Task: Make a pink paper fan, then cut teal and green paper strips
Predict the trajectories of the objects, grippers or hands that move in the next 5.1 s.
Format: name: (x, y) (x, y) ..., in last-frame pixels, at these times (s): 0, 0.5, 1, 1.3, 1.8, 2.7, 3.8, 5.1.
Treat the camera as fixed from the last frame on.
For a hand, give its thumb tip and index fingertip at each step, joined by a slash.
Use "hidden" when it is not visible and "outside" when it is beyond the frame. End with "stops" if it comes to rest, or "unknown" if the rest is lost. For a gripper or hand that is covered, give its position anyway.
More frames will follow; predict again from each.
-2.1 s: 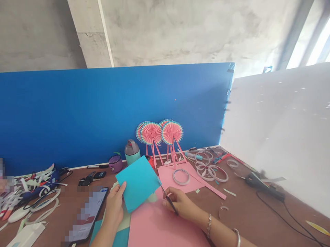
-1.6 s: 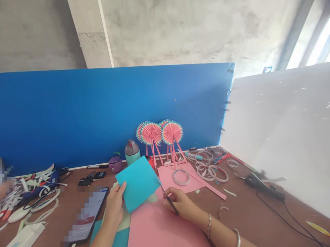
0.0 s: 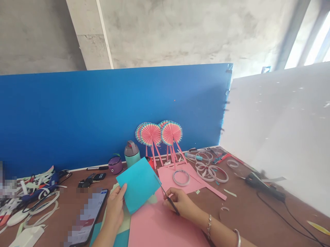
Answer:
teal paper square: (139, 184) (140, 184) (142, 184) (144, 186) (145, 185) (144, 186) (144, 185) (147, 188)
left hand: (129, 183)/(128, 184) (130, 183)/(126, 183) (133, 184)/(132, 182) (134, 185)/(135, 181) (134, 185)/(135, 180) (134, 185)/(136, 180) (134, 185)/(136, 180) (137, 186)/(139, 182)
right hand: (163, 203)/(166, 201) (163, 202)/(166, 200) (163, 201)/(166, 199) (162, 201)/(165, 196) (164, 200)/(165, 187) (165, 200)/(167, 182) stops

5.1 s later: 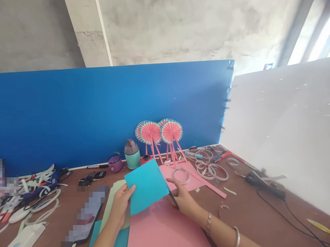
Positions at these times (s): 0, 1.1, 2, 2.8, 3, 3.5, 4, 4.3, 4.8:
teal paper square: (146, 186) (148, 187) (150, 190) (152, 190) (152, 190) (153, 193) (154, 196) stops
left hand: (137, 184)/(139, 180) (136, 185)/(139, 179) (139, 187)/(142, 181) (140, 187)/(144, 182) (140, 187)/(144, 182) (142, 188)/(145, 184) (143, 189)/(147, 185) stops

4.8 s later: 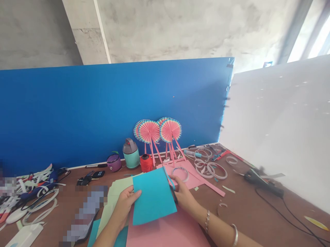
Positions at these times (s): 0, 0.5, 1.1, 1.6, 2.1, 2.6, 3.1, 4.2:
teal paper square: (154, 196) (147, 189) (147, 187) (135, 179) stops
black-handled scissors: (171, 188) (169, 183) (171, 184) (166, 191) stops
left hand: (142, 190)/(147, 184) (136, 185)/(138, 180) (137, 185)/(140, 184) (125, 180)/(124, 184) stops
right hand: (166, 191)/(166, 178) (167, 183)/(166, 179) (167, 193)/(166, 184) (162, 197)/(162, 196) (161, 200)/(162, 198) stops

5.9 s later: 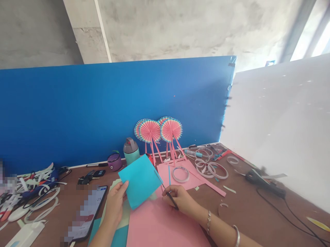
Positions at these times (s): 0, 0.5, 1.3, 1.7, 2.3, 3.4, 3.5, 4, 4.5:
teal paper square: hidden (140, 181) (145, 184) (145, 184) (145, 184) (148, 187) stops
right hand: (163, 199)/(164, 198) (163, 200)/(163, 198) (161, 198)/(166, 197) (162, 197)/(165, 197) (162, 197)/(166, 197) (168, 199)/(164, 195) (168, 199)/(164, 195) (167, 195)/(165, 192) (166, 195)/(164, 189)

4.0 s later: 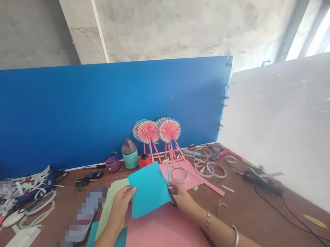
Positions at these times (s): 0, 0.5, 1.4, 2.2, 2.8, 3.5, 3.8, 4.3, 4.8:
teal paper square: (149, 189) (149, 189) (151, 191) (152, 193) (151, 193) (139, 184) (141, 184) (149, 187) (132, 182)
black-handled scissors: (169, 189) (169, 189) (169, 188) (169, 187) (169, 187) (172, 182) (175, 180) (173, 184) (181, 177)
left hand: (136, 187)/(140, 185) (136, 187)/(140, 185) (139, 187)/(142, 189) (142, 188)/(144, 189) (140, 188)/(142, 189) (128, 184)/(126, 187) (131, 184)/(131, 184) (142, 189)/(146, 187) (122, 182)/(120, 179)
right hand: (166, 197)/(164, 193) (164, 196)/(162, 190) (164, 193)/(164, 179) (164, 191)/(166, 177) (164, 192)/(167, 178) (168, 183)/(168, 179) (168, 184)/(170, 175) (168, 188)/(167, 178) (175, 176)/(177, 168)

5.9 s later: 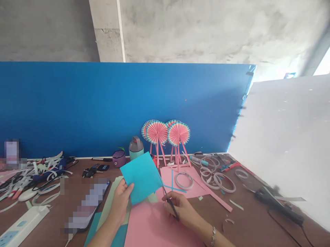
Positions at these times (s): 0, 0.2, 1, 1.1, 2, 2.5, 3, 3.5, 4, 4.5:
teal paper square: (142, 178) (142, 178) (142, 178) (142, 178) (142, 178) (143, 179) (143, 180) (148, 183) stops
left hand: (136, 182)/(134, 175) (135, 182)/(134, 175) (134, 181)/(133, 174) (135, 181)/(134, 174) (136, 181)/(135, 174) (135, 181)/(134, 175) (137, 181)/(136, 175) (140, 183)/(142, 176) stops

